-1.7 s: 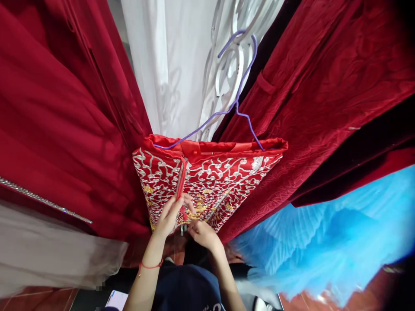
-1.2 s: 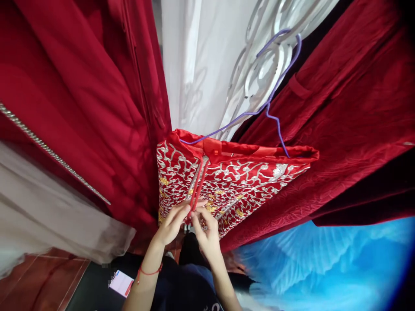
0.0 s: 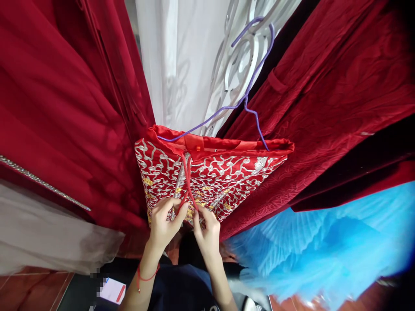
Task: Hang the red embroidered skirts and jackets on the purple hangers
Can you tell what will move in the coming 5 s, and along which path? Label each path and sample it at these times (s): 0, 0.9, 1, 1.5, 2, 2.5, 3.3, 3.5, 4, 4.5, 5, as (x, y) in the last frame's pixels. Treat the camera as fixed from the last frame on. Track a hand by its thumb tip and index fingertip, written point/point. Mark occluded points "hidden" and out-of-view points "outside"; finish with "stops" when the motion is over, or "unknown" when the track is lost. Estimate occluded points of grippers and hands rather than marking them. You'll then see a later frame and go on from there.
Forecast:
red embroidered skirt: (207, 179) (218, 179) (219, 179) (210, 174) (206, 178) (207, 176) (204, 170) (205, 165) (201, 176) (202, 180) (205, 178)
left hand: (185, 205)/(183, 210) (165, 179)/(170, 195) (171, 179)/(175, 194) (181, 190)/(183, 198) (153, 187)/(156, 189) (117, 164)/(125, 159) (177, 155)/(179, 158) (169, 145)/(170, 150) (170, 176)/(178, 176) (176, 175)/(179, 175) (195, 200)/(187, 196)
right hand: (197, 212)/(192, 207) (189, 179)/(182, 175) (192, 180)/(185, 183) (192, 190)/(193, 181) (246, 190)/(243, 196) (299, 182)/(287, 185) (203, 156)/(201, 156) (219, 151)/(218, 152) (210, 168)/(203, 165) (193, 197)/(185, 190) (195, 195)/(183, 188)

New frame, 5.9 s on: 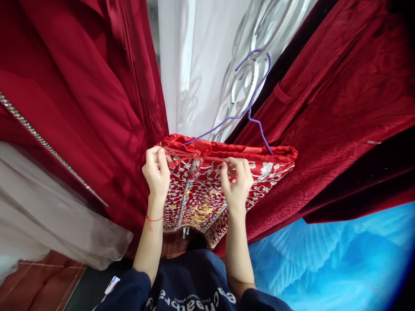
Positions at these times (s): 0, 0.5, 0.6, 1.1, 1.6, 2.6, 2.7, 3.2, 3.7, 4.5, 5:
red embroidered skirt: (207, 187) (205, 192) (199, 194) (199, 193) (200, 190) (209, 187) (208, 187) (210, 189) (212, 190) (211, 184) (212, 182)
left hand: (162, 150)/(164, 152) (183, 166)/(180, 153) (186, 164)/(182, 153) (187, 161)/(185, 156) (164, 176)/(163, 170) (188, 156)/(188, 153) (183, 158)/(184, 152) (165, 152)/(168, 159) (155, 143)/(158, 136) (178, 136)/(166, 135) (176, 134)/(169, 129)
right hand: (226, 164)/(223, 161) (210, 169)/(210, 158) (200, 164)/(198, 153) (198, 155)/(196, 147) (204, 164)/(204, 158) (224, 161)/(225, 163) (222, 163)/(223, 165) (223, 163)/(223, 162) (284, 166)/(287, 159) (290, 157)/(287, 157) (287, 157)/(289, 153)

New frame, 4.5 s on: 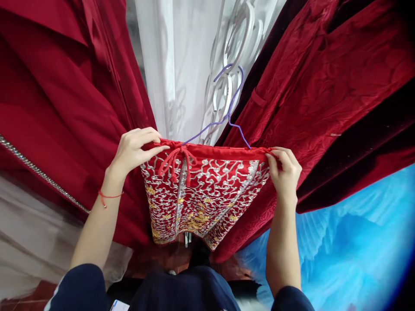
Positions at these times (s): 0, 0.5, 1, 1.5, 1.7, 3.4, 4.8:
red embroidered skirt: (202, 187) (203, 185) (202, 183) (202, 185) (202, 187) (211, 197) (211, 197)
left hand: (167, 145)/(156, 145) (166, 144)/(158, 139) (147, 160)/(144, 153) (160, 208)/(159, 208) (161, 207)/(156, 204) outside unknown
right hand: (271, 154)/(268, 154) (268, 154)/(270, 151) (264, 169)/(275, 164) (230, 215)/(232, 219) (224, 222)/(230, 225) outside unknown

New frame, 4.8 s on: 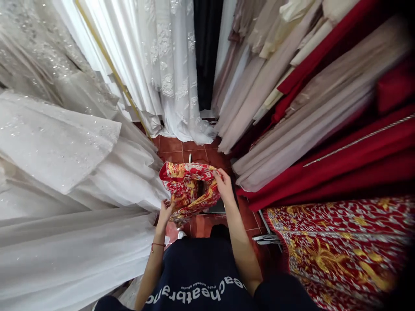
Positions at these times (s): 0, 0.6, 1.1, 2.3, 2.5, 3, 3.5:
red and gold embroidered jacket: (191, 187) (275, 239) (363, 278) (380, 266) outside outside outside
left hand: (176, 199)/(170, 198) (214, 213)/(212, 191) (290, 251)/(290, 253) (335, 238)/(326, 242) (377, 208)/(367, 210) outside outside

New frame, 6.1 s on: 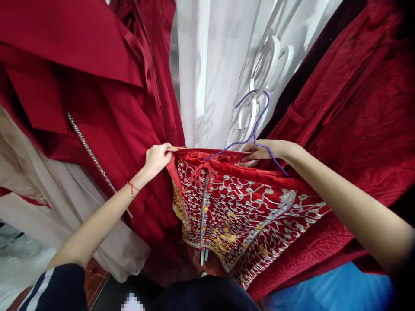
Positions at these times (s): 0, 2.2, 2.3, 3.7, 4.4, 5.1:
red and gold embroidered jacket: (178, 186) (192, 202) (188, 200) (199, 202) (201, 204) (202, 209)
left hand: (168, 151)/(172, 148) (203, 171)/(181, 168) (202, 171)/(179, 167) (203, 171)/(182, 163) stops

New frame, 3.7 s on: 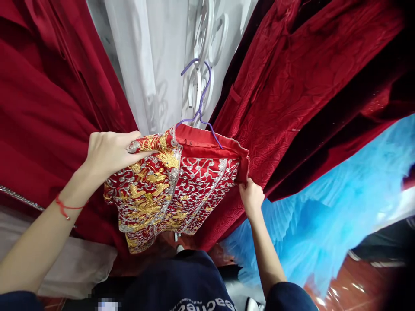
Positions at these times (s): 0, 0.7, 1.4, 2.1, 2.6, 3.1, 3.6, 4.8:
red and gold embroidered jacket: (159, 186) (162, 187) (163, 192) (176, 197) (171, 192) (184, 189) (185, 182) (197, 184)
left hand: (156, 153)/(132, 148) (158, 153)/(136, 149) (157, 151)/(136, 148) (160, 156)/(143, 145) (147, 136)/(140, 139) (160, 147)/(153, 136) (148, 208)/(147, 212) (168, 222)/(169, 221)
right hand: (248, 183)/(245, 183) (279, 197)/(278, 193) (261, 214)/(258, 213) (216, 207)/(219, 211) (255, 152)/(247, 153) unknown

